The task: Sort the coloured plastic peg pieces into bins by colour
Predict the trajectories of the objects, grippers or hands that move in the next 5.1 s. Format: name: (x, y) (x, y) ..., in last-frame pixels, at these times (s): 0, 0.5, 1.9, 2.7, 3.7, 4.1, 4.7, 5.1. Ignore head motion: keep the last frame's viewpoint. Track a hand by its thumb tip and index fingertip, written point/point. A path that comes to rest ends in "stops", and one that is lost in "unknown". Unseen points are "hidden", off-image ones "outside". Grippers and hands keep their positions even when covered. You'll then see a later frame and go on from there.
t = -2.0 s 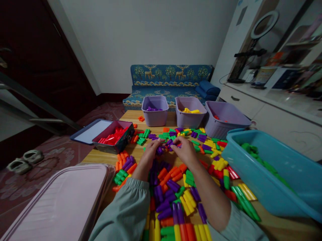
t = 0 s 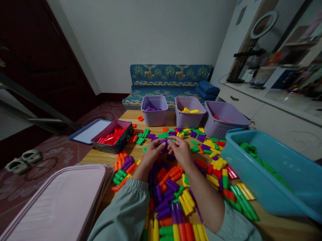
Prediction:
bunch of purple peg pieces: (165, 145) (156, 131) hidden hidden hidden hidden hidden hidden
pile of mixed coloured peg pieces: (178, 174) (178, 174) (178, 174) (172, 179) (171, 168) (171, 167) (172, 166) (174, 160)
yellow multi-peg piece: (200, 233) (200, 233) (200, 233) (200, 233) (200, 233) (200, 233) (195, 217) (191, 207)
left hand: (168, 143)/(168, 140) (154, 128)/(154, 124) (148, 101)/(150, 99) (170, 214)/(179, 170) (135, 217)/(155, 187) (153, 187)/(162, 171) (154, 183)/(160, 170) (152, 178)/(159, 170)
right hand: (168, 139)/(168, 138) (172, 140)/(172, 142) (170, 142)/(170, 145) (173, 139)/(173, 143) (173, 140)/(172, 145) (173, 139)/(171, 141) outside (173, 179)/(170, 165)

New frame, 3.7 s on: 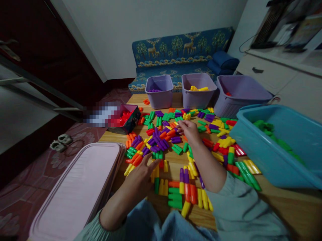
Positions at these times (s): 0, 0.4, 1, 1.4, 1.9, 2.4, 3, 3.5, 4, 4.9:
pile of mixed coloured peg pieces: (176, 146) (176, 145) (178, 145) (180, 139) (183, 141) (182, 141) (181, 141) (180, 140) (173, 139) (174, 143)
yellow multi-peg piece: (205, 199) (205, 199) (198, 186) (194, 177) (191, 180) stops
left hand: (145, 181)/(162, 161) (160, 160)/(167, 148) (160, 157)/(165, 147) (158, 154)/(165, 147) (159, 155)/(165, 148) (158, 154)/(165, 148) (159, 152)/(166, 146) (173, 140)/(174, 133) (170, 141)/(173, 132) (145, 111)/(143, 110)
right hand: (178, 120)/(178, 125) (177, 118)/(176, 121) (189, 220)/(168, 210) (177, 154)/(175, 143) (213, 151)/(220, 139) (205, 118)/(213, 115) (204, 110)/(205, 107) (186, 105)/(191, 108) (166, 108)/(174, 106) (171, 116)/(172, 117)

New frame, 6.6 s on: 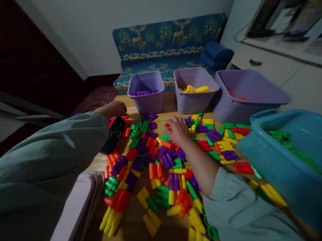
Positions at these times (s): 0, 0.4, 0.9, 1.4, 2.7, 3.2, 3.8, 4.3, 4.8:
bunch of purple peg pieces: hidden hidden hidden hidden hidden (181, 163) (171, 160) (169, 158) (162, 151)
pile of mixed coloured peg pieces: (169, 159) (169, 159) (170, 160) (171, 158) (175, 175) (177, 173) (177, 176) stops
left hand: (125, 114)/(126, 112) (127, 119)/(126, 116) (154, 129)/(158, 120) (157, 124)/(155, 117) (170, 160)/(168, 143) (170, 159)/(173, 151) (159, 154)/(160, 153) (164, 169)/(169, 155) (153, 146)/(164, 143)
right hand: (165, 128)/(165, 127) (165, 128)/(165, 126) (167, 127)/(166, 126) (165, 128)/(165, 126) (195, 163)/(191, 159) (187, 167)/(185, 160) (175, 161)/(173, 157) (175, 159)/(172, 154) (167, 149)/(163, 140)

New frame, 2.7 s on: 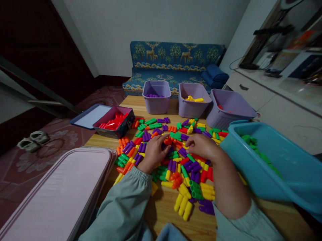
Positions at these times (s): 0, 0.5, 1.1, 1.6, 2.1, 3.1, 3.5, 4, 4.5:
bunch of purple peg pieces: hidden (178, 151) (171, 146) (170, 146) (167, 136) (160, 132) (153, 89) (152, 90) hidden
left hand: (170, 146)/(170, 134) (171, 145)/(173, 140) (164, 139)/(164, 140) (165, 152)/(170, 143) (162, 130)/(169, 132) (160, 130)/(159, 128) (152, 86)/(153, 84) (150, 80)/(150, 81) (161, 145)/(161, 141)
right hand: (188, 150)/(186, 148) (182, 154)/(181, 149) (174, 148)/(173, 145) (174, 147)/(171, 144) (171, 134)/(168, 130) (173, 137)/(172, 136) (171, 136)/(171, 136) (172, 138)/(171, 137) (174, 137)/(171, 134)

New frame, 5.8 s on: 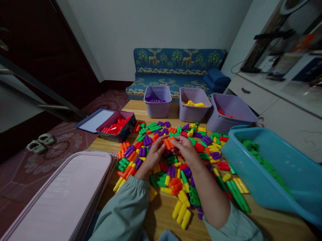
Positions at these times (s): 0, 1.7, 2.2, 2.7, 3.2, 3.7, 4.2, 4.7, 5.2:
bunch of orange peg pieces: (169, 143) (207, 122) hidden hidden hidden hidden hidden hidden hidden
bunch of orange peg pieces: hidden (184, 154) (184, 154) (184, 154) (184, 153) (183, 152) (166, 148) (169, 145) (167, 139)
left hand: (168, 144)/(169, 137) (165, 146)/(169, 143) (165, 145)/(169, 143) (165, 145)/(170, 144) (161, 145)/(162, 137) (163, 152)/(163, 144) (163, 147)/(165, 140) (159, 150)/(164, 142) (162, 139)/(163, 137)
right hand: (169, 139)/(172, 142) (212, 118)/(209, 118) unknown

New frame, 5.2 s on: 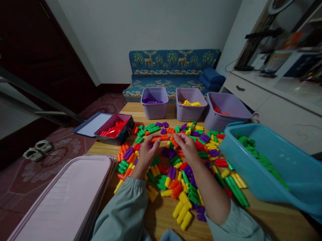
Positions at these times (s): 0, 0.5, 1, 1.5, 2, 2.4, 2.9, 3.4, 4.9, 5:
bunch of orange peg pieces: (165, 139) (167, 142) (168, 142) (165, 144) (167, 145) (163, 142) (163, 146) (164, 148) (195, 134) (195, 134)
left hand: (160, 140)/(161, 137) (159, 136)/(160, 144) (167, 143)/(164, 142) (162, 140)/(160, 144) (158, 137)/(156, 134) (141, 132)/(159, 128) (148, 134)/(165, 129) (157, 135)/(169, 131) (166, 145)/(164, 134) (174, 153)/(174, 143)
right hand: (174, 135)/(172, 136) (173, 134)/(174, 138) (175, 135)/(175, 137) (166, 144)/(169, 146) (176, 142)/(178, 143) (166, 141)/(168, 138) (162, 147)/(165, 142) (161, 148)/(165, 146) (198, 132)/(198, 130) (198, 132)/(198, 130)

